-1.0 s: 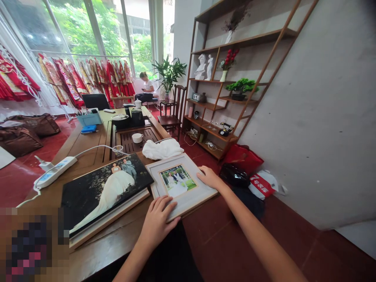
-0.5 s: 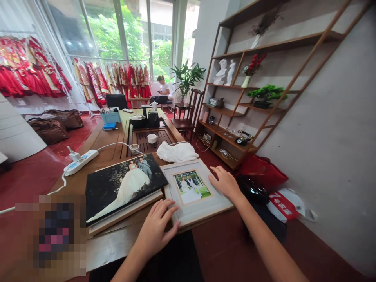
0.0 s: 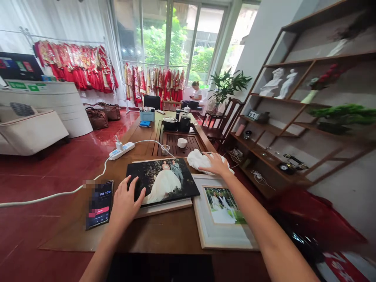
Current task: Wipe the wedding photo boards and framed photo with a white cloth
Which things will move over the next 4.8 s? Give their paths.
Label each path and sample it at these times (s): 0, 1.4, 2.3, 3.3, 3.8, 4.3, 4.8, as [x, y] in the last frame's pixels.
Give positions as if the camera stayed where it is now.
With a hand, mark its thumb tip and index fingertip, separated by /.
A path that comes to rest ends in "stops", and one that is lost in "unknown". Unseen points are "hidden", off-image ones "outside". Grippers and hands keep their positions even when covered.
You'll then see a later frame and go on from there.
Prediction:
white cloth: [206, 162] [169, 178] [168, 183] [173, 183] [179, 184] [180, 176] [182, 193]
black wedding photo board: [162, 182] [152, 185] [151, 189] [155, 186] stops
left hand: [143, 190]/[138, 178] [143, 192]/[133, 179] [138, 199]/[130, 185] [152, 190]/[145, 175] stops
right hand: [200, 168]/[204, 154] [170, 182]/[164, 164] [168, 194]/[169, 172] [156, 185]/[149, 167] [166, 179]/[159, 164] [166, 173]/[161, 162] [167, 195]/[156, 182]

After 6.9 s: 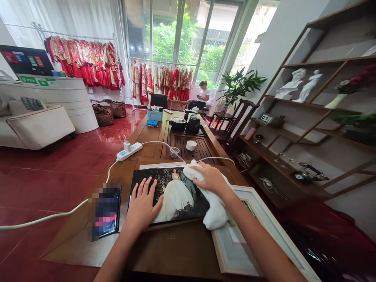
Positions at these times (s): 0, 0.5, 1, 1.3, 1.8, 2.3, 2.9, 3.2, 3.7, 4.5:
white cloth: [209, 193] [204, 210] [206, 191] [202, 198] [206, 192] [202, 203] [211, 190] [204, 212] [213, 197] [220, 222]
right hand: [196, 179]/[191, 169] [189, 217]/[177, 201] [188, 177]/[182, 167] [184, 195]/[176, 184] [187, 181]/[181, 170] [181, 209]/[170, 196] [194, 177]/[189, 167] [189, 226]/[175, 209] [199, 186]/[192, 175] [207, 210]/[195, 197]

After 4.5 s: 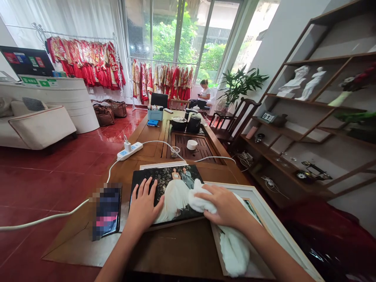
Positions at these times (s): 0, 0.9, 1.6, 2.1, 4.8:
white cloth: [221, 222] [219, 215] [223, 227] [192, 222] [220, 220]
black wedding photo board: [167, 194] [167, 195] [167, 198] [169, 198] [175, 210]
left hand: [162, 197]/[157, 182] [161, 197]/[157, 182] [142, 190]/[145, 181] [141, 193]/[145, 183] [199, 208]/[228, 193]
right hand: [208, 211]/[196, 197] [207, 202]/[197, 188] [211, 213]/[200, 197] [162, 233]/[157, 212] unknown

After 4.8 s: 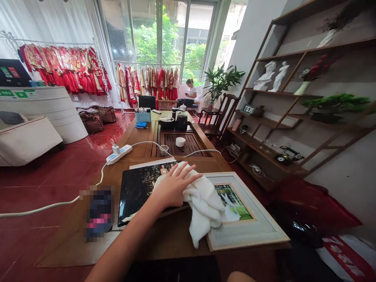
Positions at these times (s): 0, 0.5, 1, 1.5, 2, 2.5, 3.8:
white cloth: [197, 200] [181, 190] [143, 194] [151, 194] [139, 205] [131, 236] [146, 205]
black wedding photo board: [153, 190] [153, 190] [162, 184] [161, 185] stops
left hand: [180, 194]/[202, 176] [158, 182]/[171, 170] [113, 181]/[123, 164] [158, 177]/[156, 160] [140, 188]/[148, 179] [131, 231]/[145, 220] [149, 183]/[153, 175]

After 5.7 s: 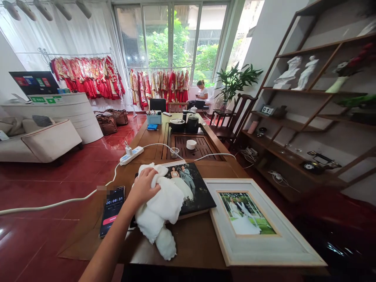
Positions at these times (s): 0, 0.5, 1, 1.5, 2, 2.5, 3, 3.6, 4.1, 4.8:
white cloth: [159, 204] [159, 204] [172, 203] [187, 208] [193, 197] [195, 197] [194, 207] [199, 198] [196, 198] [195, 198]
black wedding photo board: [175, 190] [175, 190] [175, 190] [165, 191] stops
left hand: [157, 185]/[159, 176] [156, 185]/[159, 177] [166, 178]/[165, 169] [156, 194]/[157, 183] stops

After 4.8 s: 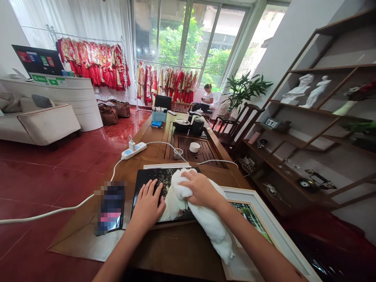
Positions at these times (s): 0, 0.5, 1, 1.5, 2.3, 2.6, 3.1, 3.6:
white cloth: [202, 206] [204, 204] [202, 205] [203, 203] [199, 214] [204, 206] [201, 215] [206, 205]
right hand: [187, 195]/[181, 189] [189, 192]/[182, 184] [189, 195]/[181, 187] [189, 191]/[180, 183] [187, 213]/[174, 202] [191, 192]/[182, 186] [190, 214]/[177, 204] [194, 189]/[186, 182]

